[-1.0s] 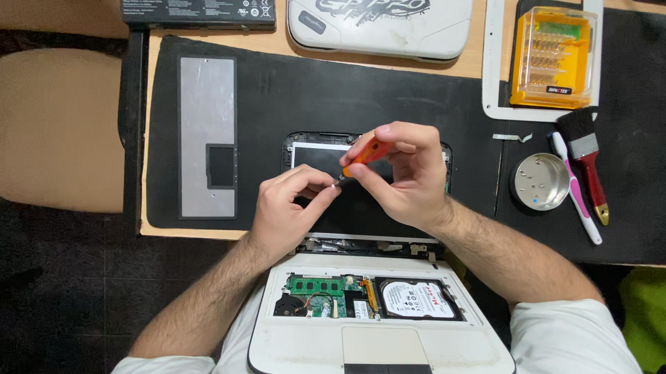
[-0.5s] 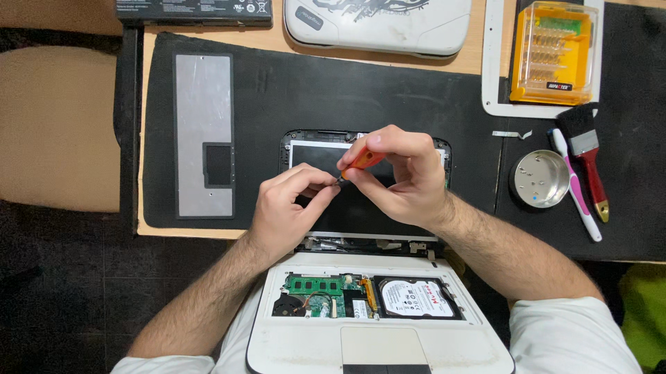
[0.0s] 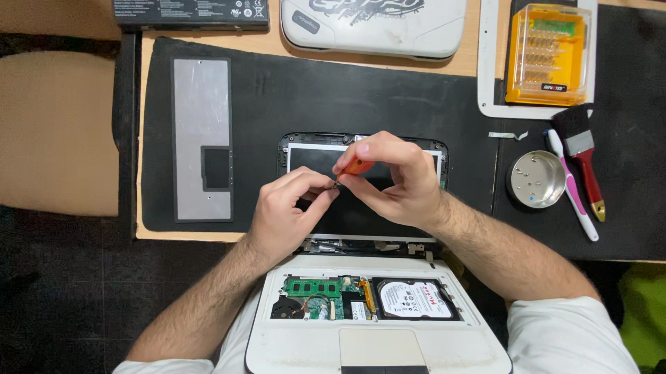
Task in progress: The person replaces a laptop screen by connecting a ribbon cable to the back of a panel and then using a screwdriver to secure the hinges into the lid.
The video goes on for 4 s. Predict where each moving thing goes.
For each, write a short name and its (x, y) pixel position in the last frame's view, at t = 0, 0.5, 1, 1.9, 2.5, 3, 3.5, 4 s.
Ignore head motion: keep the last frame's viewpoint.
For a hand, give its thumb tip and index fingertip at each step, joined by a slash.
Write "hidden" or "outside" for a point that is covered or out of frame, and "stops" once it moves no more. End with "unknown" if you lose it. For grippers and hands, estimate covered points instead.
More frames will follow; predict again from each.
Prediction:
orange-handled screwdriver: (355, 167) (349, 173) (354, 172) (286, 213) (283, 219) (279, 225) (276, 232) (274, 233)
tiny silver screw: (335, 185) (334, 186) (333, 188) (271, 235) (271, 236) hidden hidden hidden
left hand: (331, 188)/(335, 186) (330, 188)/(333, 187) (324, 191)/(324, 169) (273, 239)/(274, 219) (273, 240)/(274, 218) (273, 238)/(274, 218) stops
right hand: (345, 180)/(360, 150) (340, 185)/(349, 160) (344, 183)/(356, 156) (284, 222)/(281, 198) (279, 225)/(276, 207) (277, 228)/(272, 215) (280, 233)/(271, 225) (281, 231)/(268, 226)

